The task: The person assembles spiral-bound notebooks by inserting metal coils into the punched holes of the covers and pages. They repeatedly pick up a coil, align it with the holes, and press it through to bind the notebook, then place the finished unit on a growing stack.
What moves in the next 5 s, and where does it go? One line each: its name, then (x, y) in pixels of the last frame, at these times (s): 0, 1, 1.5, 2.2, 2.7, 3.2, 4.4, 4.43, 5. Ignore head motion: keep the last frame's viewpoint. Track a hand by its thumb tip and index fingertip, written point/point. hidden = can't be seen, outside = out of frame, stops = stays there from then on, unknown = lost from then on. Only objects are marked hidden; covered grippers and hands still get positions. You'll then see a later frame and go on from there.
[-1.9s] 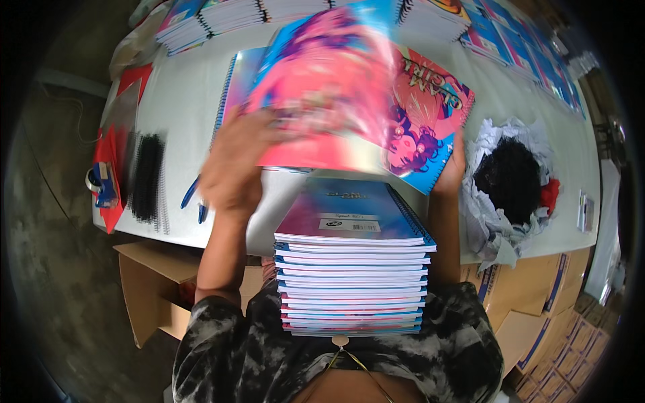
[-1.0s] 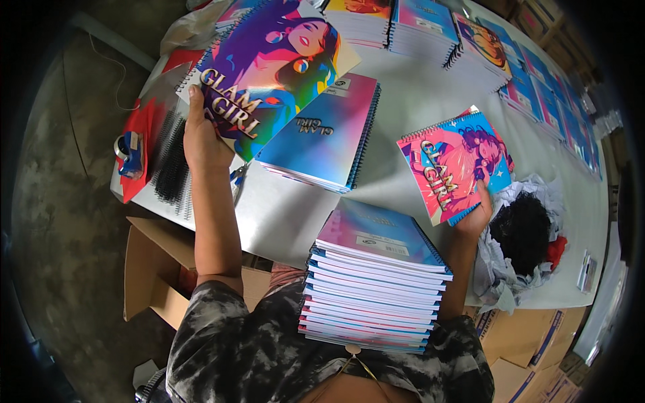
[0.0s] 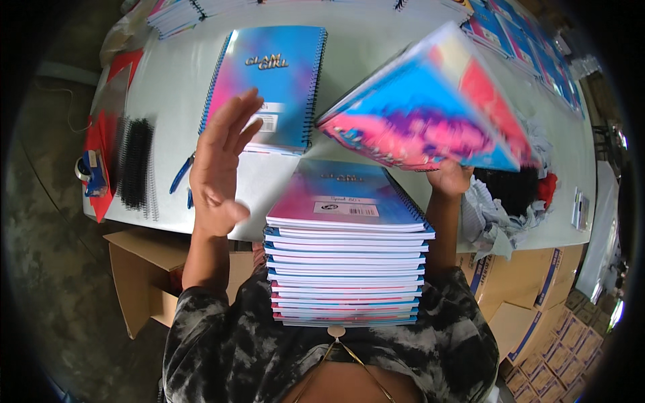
tall stack of spiral notebooks: (347, 242) (351, 244) (390, 181) (404, 170) (95, 83) (143, 57) (134, 62) stops
shorter stack of spiral notebooks: (264, 99) (264, 99) (264, 99) (264, 99) (264, 99) (264, 99) (264, 99) (264, 99) (230, 94)
bunch of pink spiral notebooks: (428, 111) (372, 195) (398, 113) hidden hidden hidden hidden hidden hidden
purple Glam Girl spiral notebook: (266, 86) (266, 86) (266, 86) (266, 86) (266, 86) (266, 86) (266, 86) (266, 86) (183, 102)
left hand: (248, 217)/(230, 96) (299, 249)/(287, 178) (352, 233)/(360, 164) (344, 236)/(338, 152) (69, 92)/(104, 69) (115, 59)/(132, 55) (189, 85)/(214, 79) (192, 90)/(217, 81) (193, 114)/(193, 101)
right hand: (448, 170)/(456, 133) (427, 223)/(413, 175) (450, 186)/(444, 168) (427, 206)/(424, 189) (131, 38)/(141, 46) (149, 44)/(160, 51) outside (297, 22)/(341, 16) (265, 87)/(293, 53)

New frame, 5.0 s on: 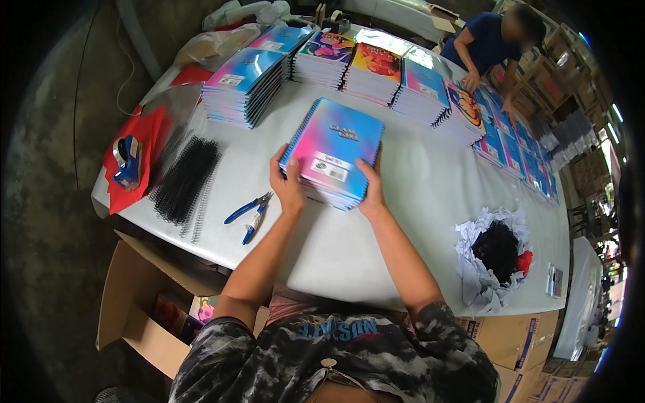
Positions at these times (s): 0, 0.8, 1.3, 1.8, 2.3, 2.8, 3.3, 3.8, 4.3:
shorter stack of spiral notebooks: (333, 156) (298, 86) (292, 88) stops
purple Glam Girl spiral notebook: (335, 147) (302, 76) (297, 78) (299, 68) stops
left hand: (292, 158)/(287, 147) (255, 93)/(233, 102) (247, 91)/(223, 101) (274, 115)/(239, 114) (266, 122)/(240, 104) (320, 167)/(305, 147) (241, 318)/(235, 306) (209, 297)/(200, 299) (215, 316)/(208, 319)
right hand: (358, 162)/(371, 142) (320, 94)/(335, 84) (299, 131)/(324, 101) (309, 129)/(333, 110) (299, 125)/(320, 109) (318, 156)/(327, 136) (335, 225)/(338, 197) (210, 302)/(194, 259) (198, 284)/(190, 269)

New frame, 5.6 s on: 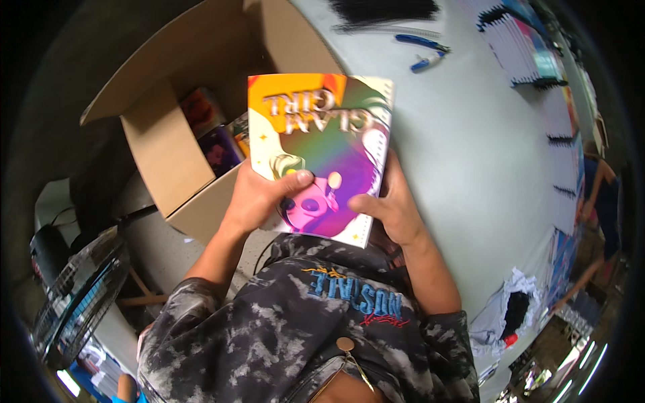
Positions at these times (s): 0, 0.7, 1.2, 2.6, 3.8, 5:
stack of unbound Glam Girl notebooks: (317, 156) (489, 219) (489, 217) (528, 185) (514, 149) (553, 211)
stack of unbound Glam Girl notebooks: (240, 133) (266, 134) (250, 144) (215, 85) (544, 145) (544, 145)
yellow and green Glam Girl notebook: hidden hidden hidden hidden (517, 104) (540, 129)
bundle of black spiral coils: (385, 10) (385, 10) (385, 10) (385, 10) (385, 10) (429, 36)
left hand: (303, 176)/(294, 152) (262, 125)/(255, 131) (253, 132)/(250, 137) (203, 94)/(192, 96) (508, 67)/(473, 33) (441, 53)/(436, 40)
right hand: (361, 203)/(362, 142) (501, 247)/(496, 228) (495, 248)/(489, 230) (515, 173)/(504, 162) (490, 160)/(514, 157) (528, 157)/(532, 145)

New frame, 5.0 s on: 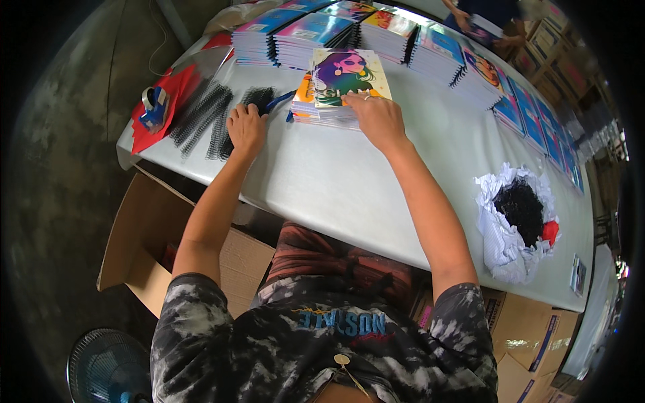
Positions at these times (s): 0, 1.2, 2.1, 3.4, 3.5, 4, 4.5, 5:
yellow and green Glam Girl notebook: (349, 78) (383, 185) (383, 179) (355, 197) (363, 200) (356, 200) (349, 214) (337, 202)
black spiral coil: hidden hidden (328, 133) (306, 148) (288, 145) (279, 147) (304, 174) (289, 164)
left hand: (264, 114)/(255, 110) (252, 106)/(240, 105) (324, 136)/(317, 141) (332, 210)/(306, 146) (325, 224)/(306, 164) (328, 215)/(310, 159) (336, 241)/(329, 189) (317, 202)/(341, 170)
right hand: (356, 105)/(351, 96) (408, 204)/(409, 188) (410, 193)/(411, 179) (378, 220)/(378, 201) (380, 220)/(382, 200) (373, 228)/(377, 202) (365, 227)/(370, 204) (358, 227)/(359, 206)

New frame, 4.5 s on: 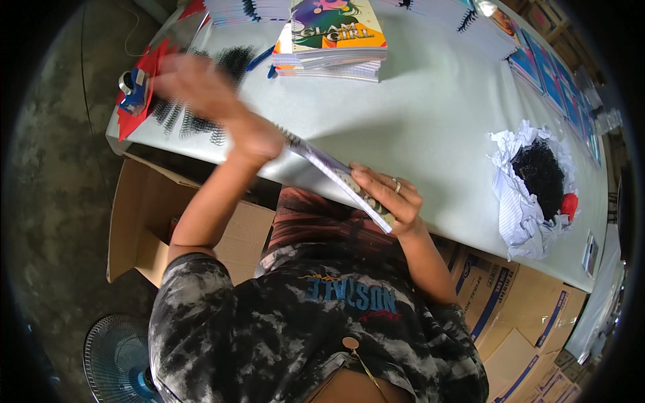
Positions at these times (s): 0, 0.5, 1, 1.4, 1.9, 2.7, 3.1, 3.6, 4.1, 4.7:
yellow and green Glam Girl notebook: (338, 179) (321, 166) (310, 171) (369, 146) (342, 168) (368, 143) (358, 162) (364, 166) (360, 167) hidden
black spiral coil: (285, 135) (263, 126) (259, 151) (342, 95) (299, 136) (323, 90) (309, 114) (310, 107) (352, 152) (272, 112)
left hand: (330, 207)/(314, 150) (300, 166)/(329, 126) (330, 23)/outside (370, 94)/(343, 78) (324, 165)/(296, 95) outside (325, 182)/(310, 97) (347, 218)/(353, 162) (373, 212)/(386, 143) (381, 224)/(390, 156)
right hand: (360, 192)/(363, 166) (351, 192)/(350, 168) (337, 194)/(328, 179) (390, 152)/(390, 135) (363, 175)/(359, 153) (397, 164)/(395, 149) (386, 169)/(384, 149) (374, 174)/(373, 154) (366, 171)/(371, 143) (362, 181)/(361, 147)

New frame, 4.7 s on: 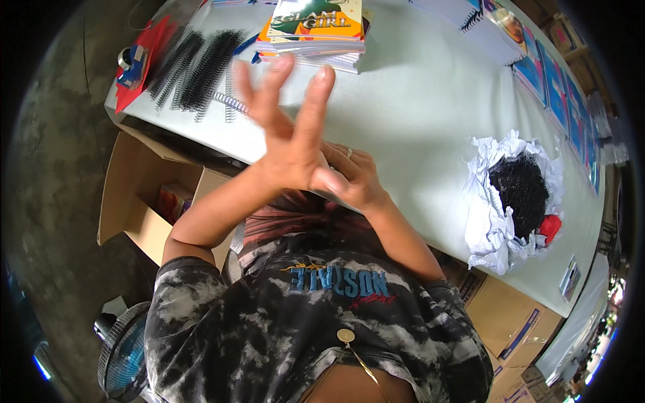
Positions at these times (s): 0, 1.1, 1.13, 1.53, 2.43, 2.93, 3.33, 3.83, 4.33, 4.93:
yellow and green Glam Girl notebook: hidden (344, 155) (348, 151) (412, 114) (396, 112) stops
yellow and green Glam Girl notebook: (317, 17) (317, 17) (317, 17) (312, 19) (348, 125) (345, 125) (346, 123) (345, 122) (337, 129) (326, 137)
black spiral coil: (237, 104) (353, 119) (362, 116) (434, 96) (425, 95) stops
black spiral coil: hidden hidden hidden hidden hidden (221, 100) (238, 92) (277, 78) (262, 82) (263, 91)
left hand: (333, 212)/(343, 151) (334, 112)/(333, 99) (338, 109)/(339, 90) (295, 69)/(303, 50) (249, 72)/(242, 62) (217, 58)/(223, 54) (267, 100)/(272, 77) (270, 73)/(269, 98) (266, 90)/(270, 76) (262, 96)/(268, 74)
right hand: (320, 170)/(318, 138) (355, 130)/(369, 114) (365, 125)/(379, 105) (378, 165)/(404, 138) (374, 149)/(377, 136) (372, 148)/(377, 130) (371, 149)/(373, 128) (373, 147)/(372, 127) (361, 153)/(361, 133) (356, 160)/(346, 140)

